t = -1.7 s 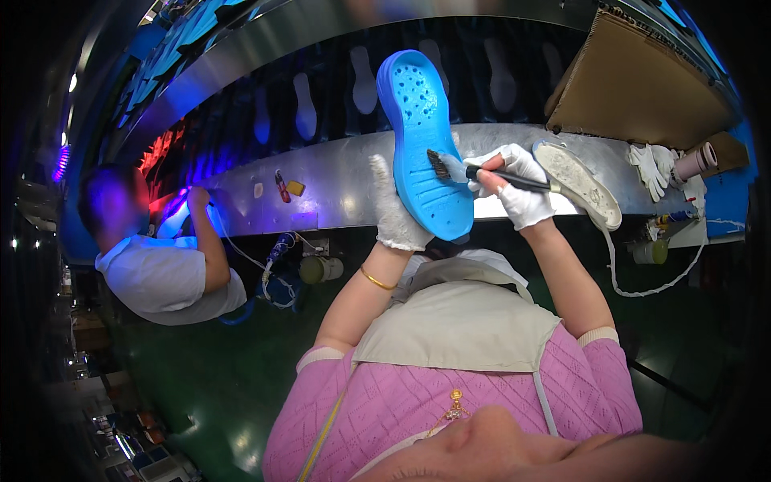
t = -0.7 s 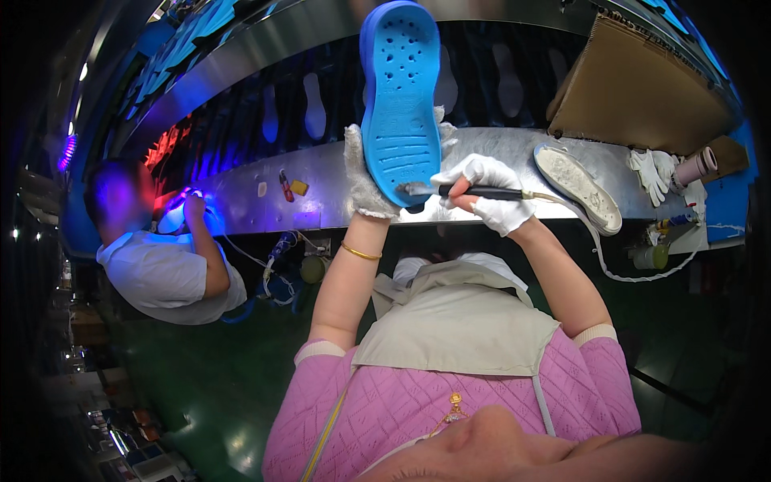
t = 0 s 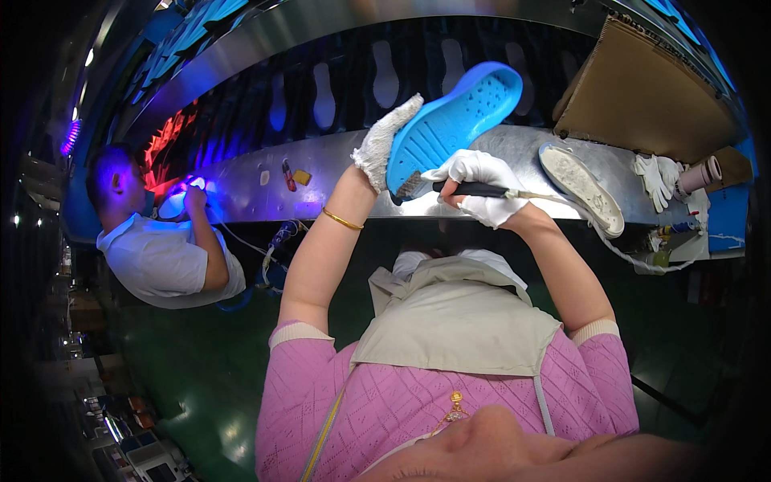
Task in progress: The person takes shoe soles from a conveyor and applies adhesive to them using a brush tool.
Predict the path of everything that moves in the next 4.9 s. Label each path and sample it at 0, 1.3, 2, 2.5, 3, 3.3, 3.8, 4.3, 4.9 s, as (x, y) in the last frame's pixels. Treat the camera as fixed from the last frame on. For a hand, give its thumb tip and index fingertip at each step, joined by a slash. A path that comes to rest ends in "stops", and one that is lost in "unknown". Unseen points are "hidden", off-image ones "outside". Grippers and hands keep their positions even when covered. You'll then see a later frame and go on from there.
black-handled glue brush with hose: (460, 188) (452, 204) (506, 121) (488, 172) (549, 151) (547, 138) (532, 153) (534, 166) (487, 177)
blue shoe sole: (451, 127) (427, 135) (426, 153) (412, 130) outside stops
blue shoe sole: hidden hidden hidden hidden outside outside outside (188, 9) (409, 226)
left hand: (411, 98)/(440, 116) (379, 138)/(432, 130) (388, 145)/(437, 143) (366, 122)/(418, 119) outside outside outside (110, 57)/(139, 28) (343, 165)/(414, 146)
right hand: (451, 203)/(451, 195) (438, 207)/(439, 196) (482, 130)/(489, 121) (487, 174)/(482, 175) (531, 157)/(542, 151) (529, 145)/(540, 135) (514, 158)/(524, 149) (515, 170)/(524, 161) (473, 180)/(485, 168)

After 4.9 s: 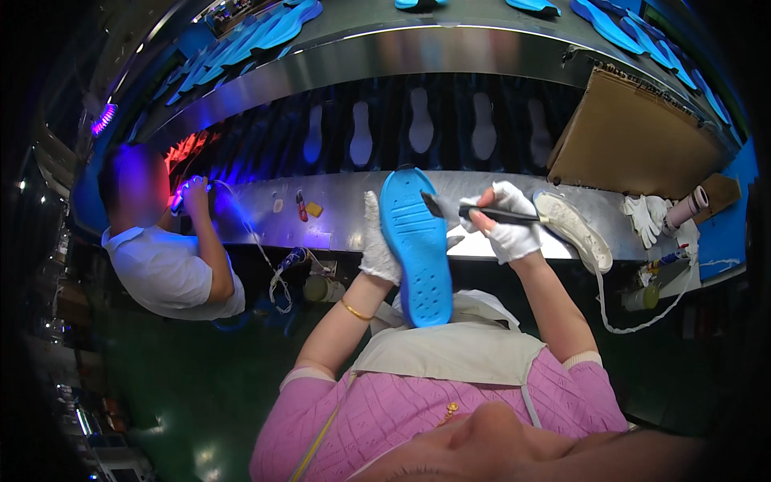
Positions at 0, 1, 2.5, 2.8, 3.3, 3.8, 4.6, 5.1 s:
black-handled glue brush with hose: (484, 212) (451, 247) (463, 217) (469, 222) (457, 214) (487, 196) (484, 212) (471, 223)
blue shoe sole: (418, 247) (419, 239) (379, 145) (422, 150) (428, 168) (401, 133) (454, 229) (436, 209)
left hand: (363, 195)/(425, 185) (377, 192)/(425, 186) (337, 177)/(414, 133) (393, 161)/(439, 147) (434, 139)/(439, 158) (365, 125)/(403, 127) (415, 198)/(454, 196) (392, 185)/(434, 178)
right hand: (473, 214)/(483, 204) (440, 245)/(447, 231) (451, 228)/(454, 219) (454, 238)/(458, 228) (449, 224)/(452, 219) (472, 208)/(478, 201) (465, 210)/(472, 199) (456, 230)/(459, 216)

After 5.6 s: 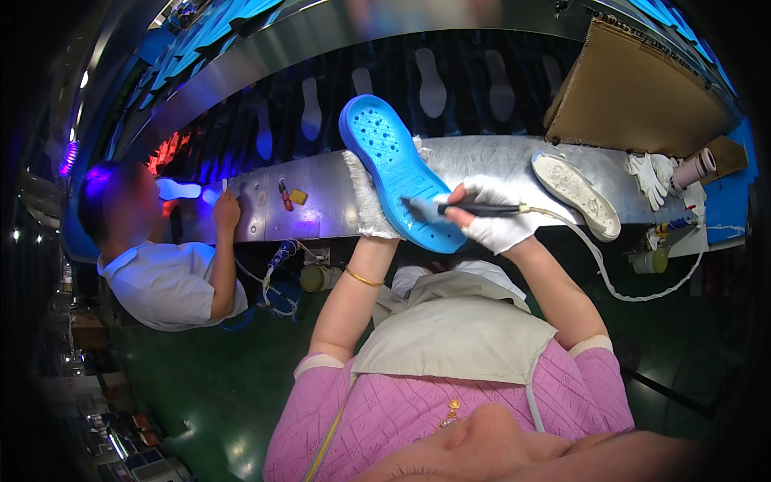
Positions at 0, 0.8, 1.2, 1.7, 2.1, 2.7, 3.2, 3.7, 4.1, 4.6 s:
black-handled glue brush with hose: (465, 208) (456, 209) (455, 202) (450, 197) (464, 198) (480, 178) (499, 215) (469, 177) (482, 159) (482, 118)
blue shoe sole: (401, 175) (387, 127) (385, 120) (417, 120) (448, 156) (447, 162) (416, 153) (404, 158) (414, 166) (436, 177)
left hand: (341, 159)/(398, 135) (339, 160)/(404, 122) (334, 143)/(405, 112) (360, 116)/(420, 113) (418, 120)/(441, 139) (434, 122)/(457, 153) (392, 138)/(430, 133) (384, 157)/(420, 144) (383, 174)/(429, 155) (391, 180)/(448, 169)
right hand: (446, 217)/(447, 205) (444, 211)/(447, 203) (442, 217)/(447, 208) (444, 209)/(447, 201) (453, 217)/(450, 207) (474, 197)/(471, 187) (481, 214)/(483, 201) (462, 179)/(462, 170) (455, 163)/(458, 153) (463, 127)/(469, 115)

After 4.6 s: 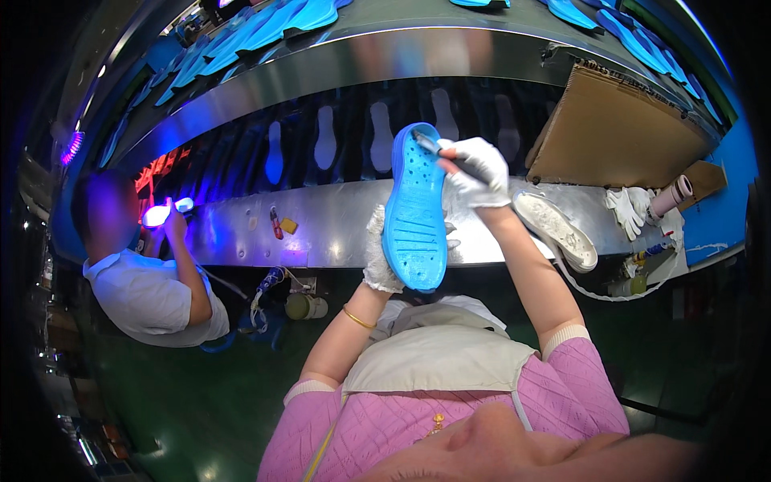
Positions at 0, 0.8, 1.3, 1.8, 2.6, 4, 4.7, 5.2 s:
black-handled glue brush with hose: (455, 159) (460, 229) (466, 217) (484, 222) (485, 228) (460, 269) (459, 242) (454, 242)
blue shoe sole: (417, 205) (395, 203) (348, 215) (336, 221) stops
blue shoe sole: hidden hidden hidden (327, 3) (389, 279) (417, 249) (365, 186) (431, 176)
left hand: (379, 207)/(426, 200) (361, 198)/(399, 192) (322, 217)/(345, 213) (304, 42)/(297, 15) (339, 198)/(404, 200) (377, 237)/(431, 232) (317, 212)/(391, 161) (400, 179)/(439, 168)
right hand: (440, 166)/(445, 157) (447, 238)/(446, 228) (459, 234)/(460, 224) (469, 230)/(474, 219) (475, 229)/(484, 218) (450, 270)/(455, 263) (447, 248)/(453, 240) (448, 257)/(449, 249)

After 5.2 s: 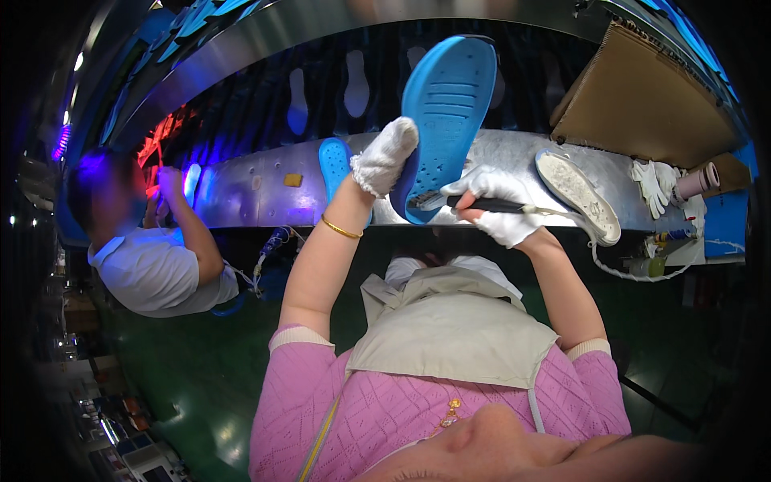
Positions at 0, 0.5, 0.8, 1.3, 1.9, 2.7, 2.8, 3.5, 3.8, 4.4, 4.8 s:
black-handled glue brush with hose: (470, 202) (477, 204) (489, 181) (501, 173) (477, 196) (463, 228) (465, 242) (478, 216) (480, 202) (473, 209) (484, 195)
blue shoe sole: (443, 128) (442, 154) (439, 155) (368, 150) (443, 203) (414, 175) (413, 171) (415, 129) (409, 121) (445, 111) (470, 155)
left hand: (405, 130)/(454, 118) (461, 113)/(455, 126) (458, 113)/(452, 127) (318, 114)/(378, 107) (403, 170)/(442, 165) (370, 152)/(419, 139) (365, 147)/(419, 134) (357, 155)/(423, 121) (351, 146)/(425, 111) (377, 107)/(445, 107) (444, 114)/(461, 140)
right hand: (462, 219)/(464, 211) (458, 220)/(462, 214) (469, 198)/(472, 190) (487, 178)/(498, 166) (459, 193)/(469, 181) (453, 234)/(458, 219) (452, 247)/(456, 233) (463, 222)/(468, 215) (466, 208)/(469, 200) (461, 216)/(465, 209) (465, 215)/(465, 203)

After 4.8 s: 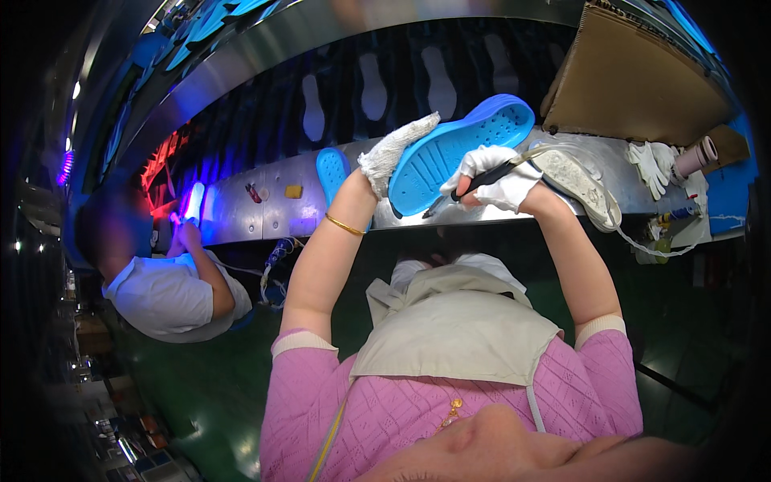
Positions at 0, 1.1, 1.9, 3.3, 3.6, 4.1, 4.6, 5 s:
black-handled glue brush with hose: (475, 184) (458, 202) (479, 188) (513, 172) (536, 176) (535, 187) (477, 165) (452, 202)
blue shoe sole: (458, 147) (419, 128) (421, 158) (362, 183) stops
blue shoe sole: hidden hidden hidden outside outside (378, 241) (434, 225) (431, 221)
left hand: (429, 111)/(449, 135) (374, 136)/(433, 123) (373, 158)/(425, 152) outside outside (314, 122)/(364, 150) (366, 188)/(428, 160) (370, 183)/(424, 167)
right hand: (457, 205)/(456, 194) (438, 213)/(440, 199) (464, 206)/(470, 190) (498, 180)/(509, 167) (521, 180)/(528, 168) (517, 189)/(529, 178) (455, 165)/(466, 154) (446, 211)/(451, 199)

